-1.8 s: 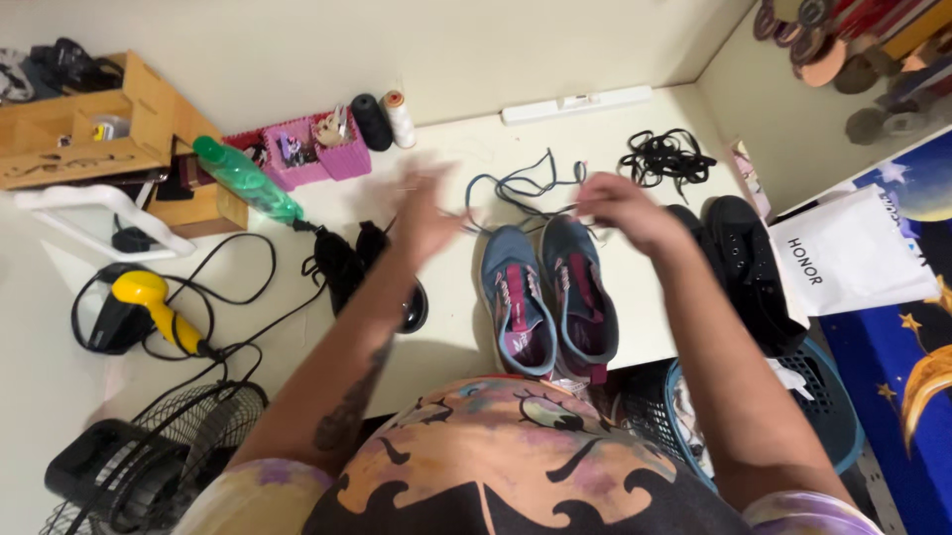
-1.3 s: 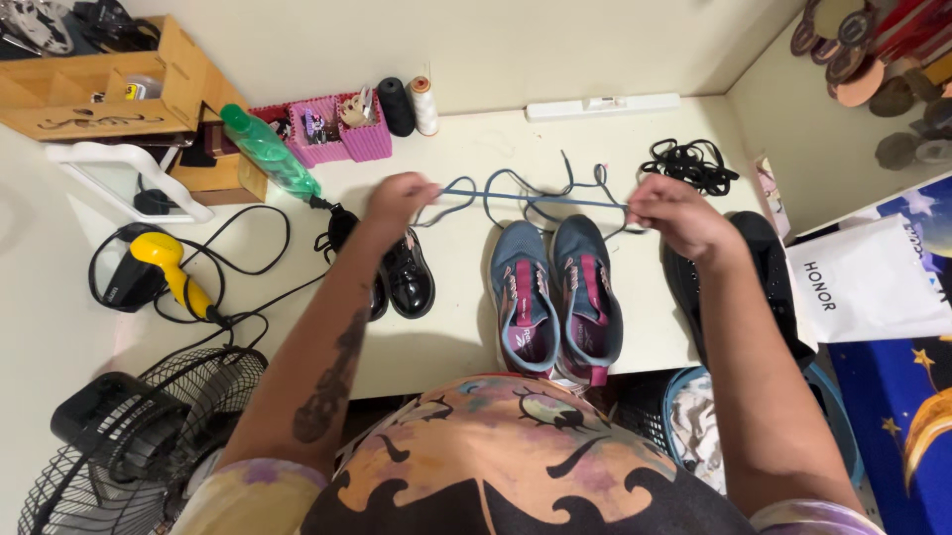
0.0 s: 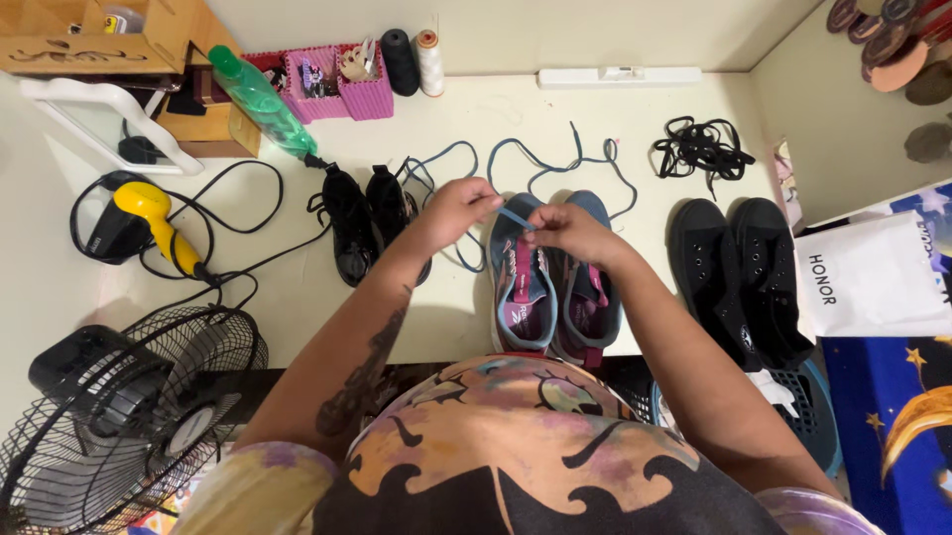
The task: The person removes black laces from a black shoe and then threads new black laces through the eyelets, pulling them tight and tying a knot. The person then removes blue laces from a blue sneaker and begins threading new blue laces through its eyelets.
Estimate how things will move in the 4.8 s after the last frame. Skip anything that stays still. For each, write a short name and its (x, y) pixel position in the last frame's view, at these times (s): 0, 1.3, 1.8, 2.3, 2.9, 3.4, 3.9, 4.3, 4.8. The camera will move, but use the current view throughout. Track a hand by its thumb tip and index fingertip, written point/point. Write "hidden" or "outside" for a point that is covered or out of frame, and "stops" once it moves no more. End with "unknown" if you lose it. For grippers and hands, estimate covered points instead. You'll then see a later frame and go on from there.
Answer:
blue shoelace: (446, 166) (443, 192) (443, 190) stops
left hand: (498, 203)/(492, 209) (507, 250)/(499, 249) (508, 249)/(506, 245) (516, 255)/(509, 252) (521, 259)/(511, 254) (510, 251)/(516, 250) (517, 253)/(520, 254) (522, 248)/(526, 248) (529, 254)/(527, 249)
right hand: (532, 237)/(529, 235) (546, 256)/(547, 245) (546, 257)/(543, 247) (547, 257)/(545, 248) (551, 260)/(551, 248) (552, 260)/(553, 253) (547, 260)/(546, 250) (549, 255)/(550, 249) (561, 255)/(555, 248)

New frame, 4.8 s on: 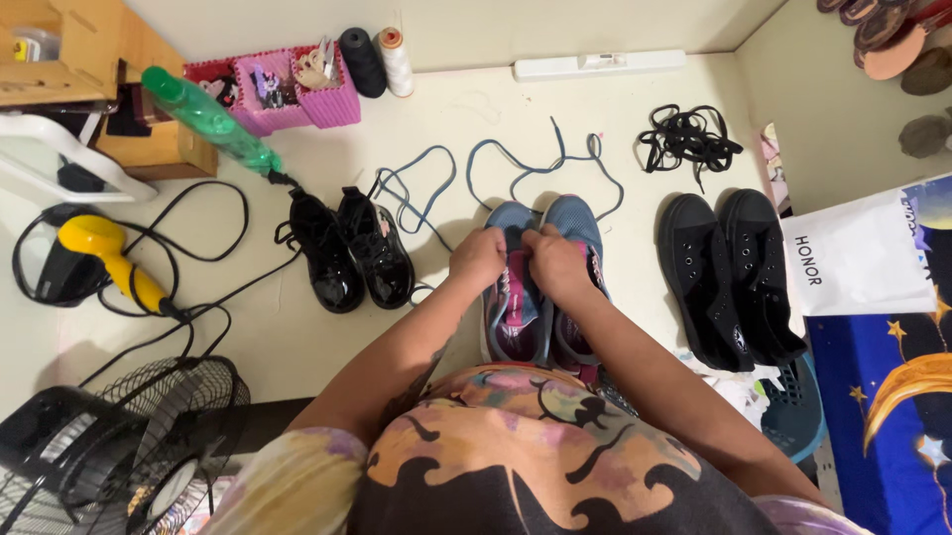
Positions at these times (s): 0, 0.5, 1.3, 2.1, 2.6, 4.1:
blue shoelace: (414, 195) (411, 191) (400, 184) stops
right hand: (534, 256)/(528, 249) (515, 272)/(522, 272) (519, 256)/(524, 244) (519, 255)/(524, 245) (518, 257)/(521, 243) (512, 275)/(510, 260)

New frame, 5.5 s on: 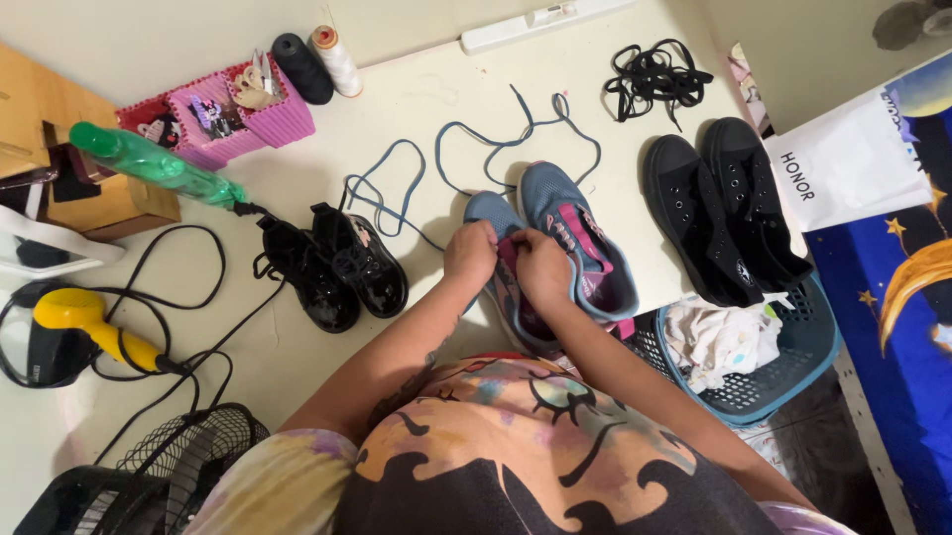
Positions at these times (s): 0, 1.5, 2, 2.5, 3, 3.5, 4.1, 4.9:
left hand: (493, 244)/(493, 241) (504, 252)/(498, 240) (508, 257)/(499, 241) (503, 254)/(495, 239) (502, 253)/(496, 242) (498, 247)/(499, 244) (515, 262)/(498, 236) (505, 252)/(488, 242)
right hand: (523, 245)/(517, 238) (515, 248)/(517, 240) (523, 242)/(522, 238) (519, 245)/(518, 237) (519, 250)/(518, 243) (525, 247)/(523, 241) (521, 242)/(521, 235) (531, 227)/(532, 214)

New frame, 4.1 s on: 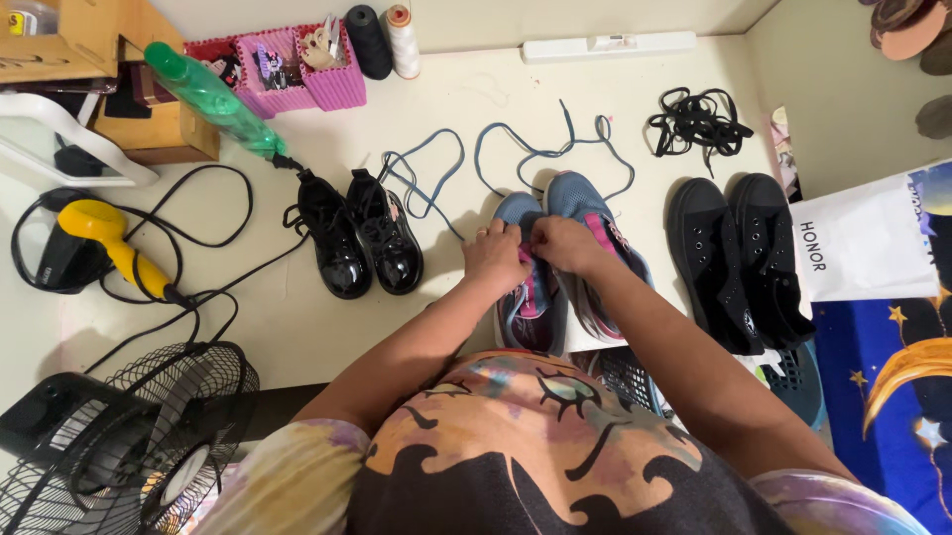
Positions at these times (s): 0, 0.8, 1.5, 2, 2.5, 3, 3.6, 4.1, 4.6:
blue shoelace: (422, 181) (427, 188) (475, 241) (495, 202) (454, 183) (446, 195) (450, 209) (461, 141) (440, 159)
left hand: (526, 268)/(515, 239) (518, 256)/(504, 243) (491, 249)/(475, 250) (485, 186)/(499, 184) (417, 196)/(406, 192) (376, 181)/(375, 184) (415, 176)/(414, 171) (392, 151)/(380, 142) (280, 141)/(282, 142)
right hand: (536, 250)/(537, 243) (549, 237)/(552, 224) (693, 207)/(704, 214) (609, 163)/(613, 155) (530, 192)/(532, 184) (648, 209)/(651, 203) (671, 185)/(674, 179) (557, 167)/(558, 168) (583, 185)/(584, 189)

